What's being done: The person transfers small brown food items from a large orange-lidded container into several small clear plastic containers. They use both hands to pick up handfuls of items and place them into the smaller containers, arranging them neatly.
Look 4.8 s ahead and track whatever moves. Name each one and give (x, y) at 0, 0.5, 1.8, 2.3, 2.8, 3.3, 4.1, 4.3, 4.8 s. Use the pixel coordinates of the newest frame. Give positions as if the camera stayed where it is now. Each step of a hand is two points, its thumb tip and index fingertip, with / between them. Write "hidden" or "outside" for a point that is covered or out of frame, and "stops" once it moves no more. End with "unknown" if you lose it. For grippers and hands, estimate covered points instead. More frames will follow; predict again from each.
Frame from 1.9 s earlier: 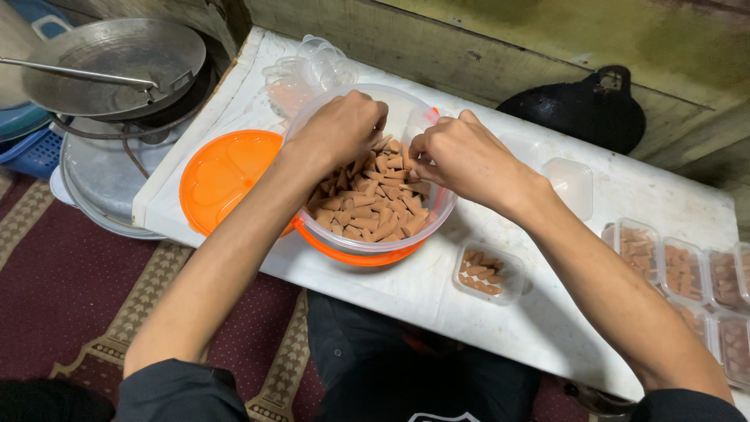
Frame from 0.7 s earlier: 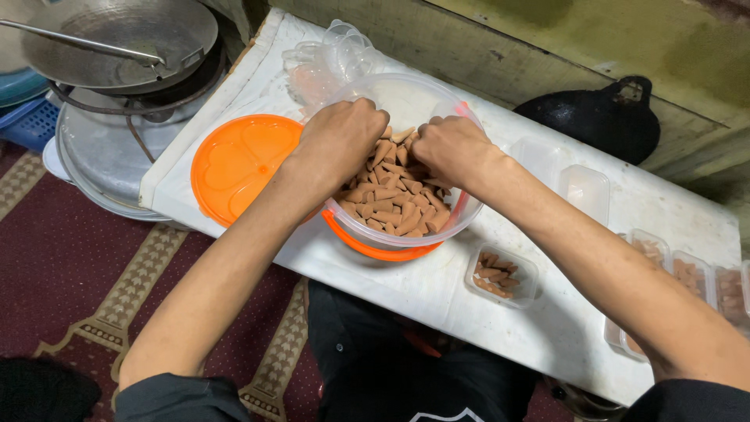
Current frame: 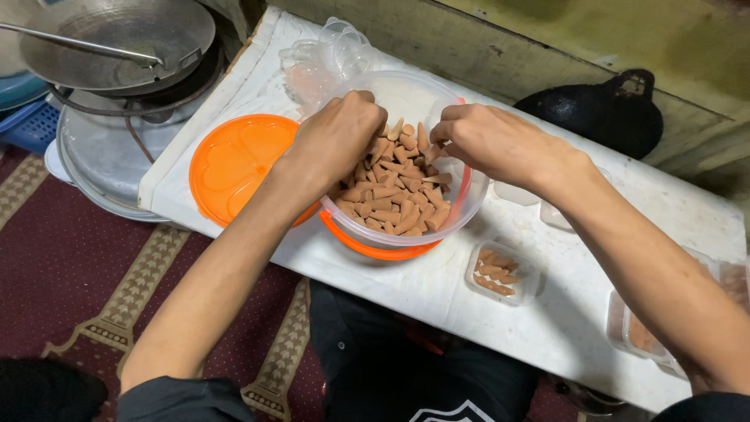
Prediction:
small brown cone: (432, 154) (529, 189) (511, 263) (510, 265) (518, 265) hidden hidden hidden hidden
small brown cone: hidden (463, 185) (495, 270) (498, 271) (498, 264) hidden hidden hidden hidden
left hand: (360, 141)/(366, 133) (465, 185)/(477, 174) (493, 266)/(493, 257) (494, 265)/(491, 261) (495, 264)/(491, 260) (498, 281)/(496, 270) (367, 173)/(365, 167) (374, 180)/(378, 168) (394, 184)/(385, 169)
right hand: (445, 153)/(443, 150) (538, 196)/(532, 178) (514, 269)/(514, 263) (515, 276)/(514, 271) (532, 269)/(531, 259) (549, 258)/(551, 247) (437, 185)/(448, 187) (417, 185)/(437, 193) (425, 179)/(437, 173)

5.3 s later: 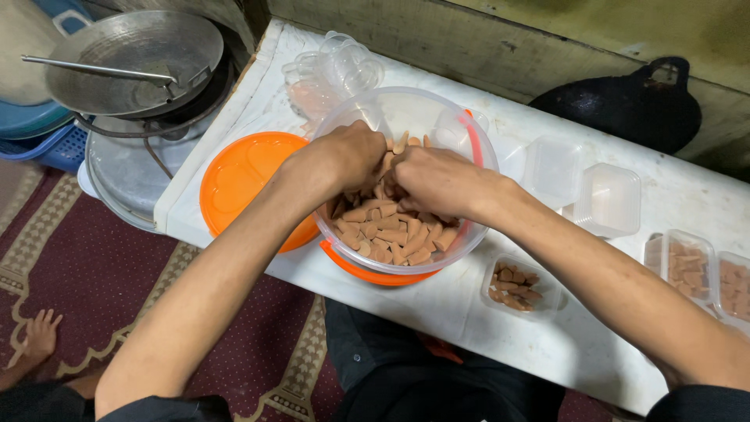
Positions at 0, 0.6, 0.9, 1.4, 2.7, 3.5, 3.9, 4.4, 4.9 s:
small brown cone: hidden hidden hidden (616, 239) (552, 292) (546, 290) (551, 290) (562, 292) (562, 293)
left hand: (369, 183)/(366, 170) (353, 170)/(356, 167) (357, 183)/(366, 174) (553, 225)/(577, 204) (544, 287)/(548, 281) (542, 284)/(545, 278) (550, 281)/(547, 276) (531, 268)/(540, 264) (511, 271)/(523, 257)
right hand: (406, 209)/(407, 199) (406, 209)/(397, 194) (430, 202)/(428, 188) (611, 252)/(598, 228) (559, 299)/(561, 298) (556, 292)/(556, 288) (558, 292)/(557, 289) (575, 285)/(572, 281) (570, 286)/(569, 281)

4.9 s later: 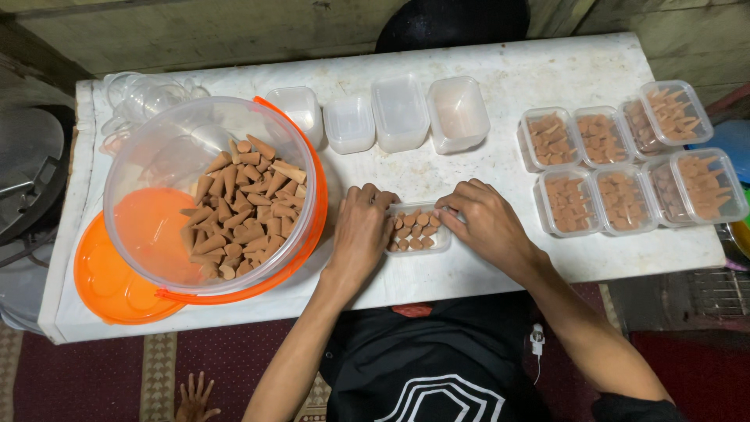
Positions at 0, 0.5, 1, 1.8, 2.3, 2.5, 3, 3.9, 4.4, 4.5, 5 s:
left hand: (390, 221)/(394, 204) (396, 222)/(393, 217) (402, 223)/(395, 221) (392, 215)/(390, 210) (371, 271)/(376, 260) (204, 222)/(212, 209) (191, 179)/(198, 175) (191, 183)/(199, 182) (192, 214)/(199, 199) (191, 230)/(196, 212) (212, 253)/(218, 228)
right hand: (439, 211)/(438, 206) (437, 214)/(436, 209) (435, 217)/(434, 211) (438, 216)/(436, 208) (421, 181)/(420, 178) (339, 176)/(343, 170) (244, 177)/(249, 174) (257, 170)/(257, 165) (257, 184)/(249, 177) (260, 174)/(253, 167) (258, 177)/(257, 170)

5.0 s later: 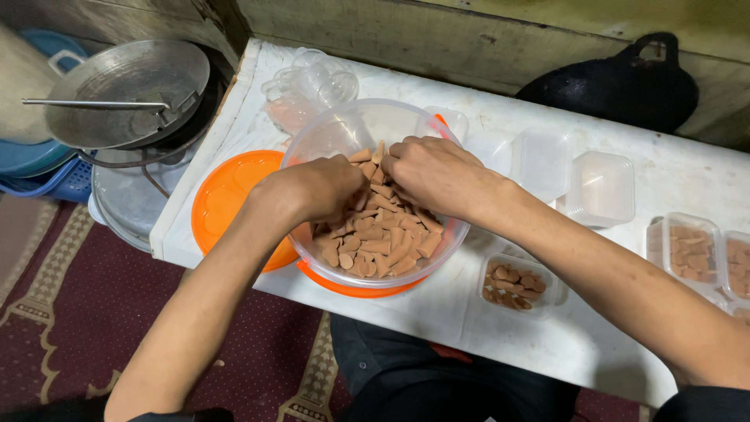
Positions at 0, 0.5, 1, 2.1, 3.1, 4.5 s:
small brown cone: hidden hidden (489, 204) (524, 279) stops
small brown cone: hidden hidden (432, 226) (505, 288) stops
left hand: (338, 239)/(346, 216) (328, 216)/(334, 199) (438, 237)/(442, 202) (503, 292)/(502, 287) (499, 286)/(502, 277) (501, 282)/(504, 276)
right hand: (406, 185)/(406, 178) (402, 184)/(404, 177) (486, 216)/(483, 187) (528, 302)/(529, 287) (521, 293)/(521, 278) (531, 286)/(527, 275)

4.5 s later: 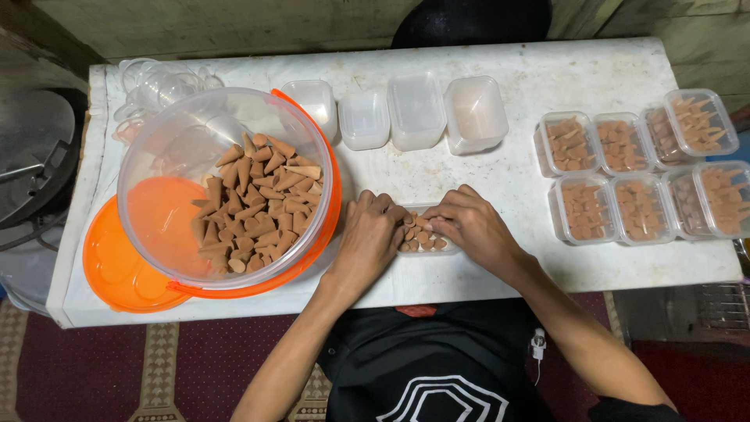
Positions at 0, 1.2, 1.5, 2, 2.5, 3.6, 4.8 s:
small brown cone: (409, 233) (409, 232) (408, 232) hidden hidden (419, 222) hidden
left hand: (403, 231)/(405, 224) (404, 234)/(407, 226) (404, 234)/(406, 226) (410, 238)/(413, 236) (409, 235)/(408, 237) (411, 228)/(413, 219) (196, 168)/(200, 156)
right hand: (429, 225)/(424, 216) (425, 231)/(425, 218) (427, 233)/(424, 217) (430, 230)/(426, 219) (428, 231)/(424, 219) (434, 214)/(433, 210) (251, 164)/(250, 155)

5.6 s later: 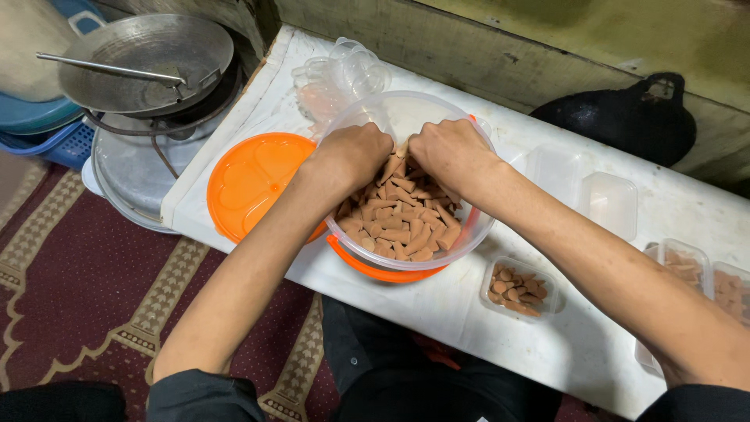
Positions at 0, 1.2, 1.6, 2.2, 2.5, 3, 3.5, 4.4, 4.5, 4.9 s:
left hand: (363, 164)/(369, 166) (380, 177)/(409, 159) (399, 184)/(403, 161) (396, 187)/(401, 172) (385, 196)/(394, 177) (399, 210)/(396, 191) (361, 188)/(364, 179) (368, 190)/(365, 170) (377, 194)/(368, 172) (360, 172)/(364, 159)
right hand: (435, 154)/(434, 161) (472, 181)/(472, 185) (458, 207)/(459, 200) (463, 204)/(458, 199) (462, 206)/(458, 197) (463, 206)/(457, 198) (434, 189)/(445, 187) stops

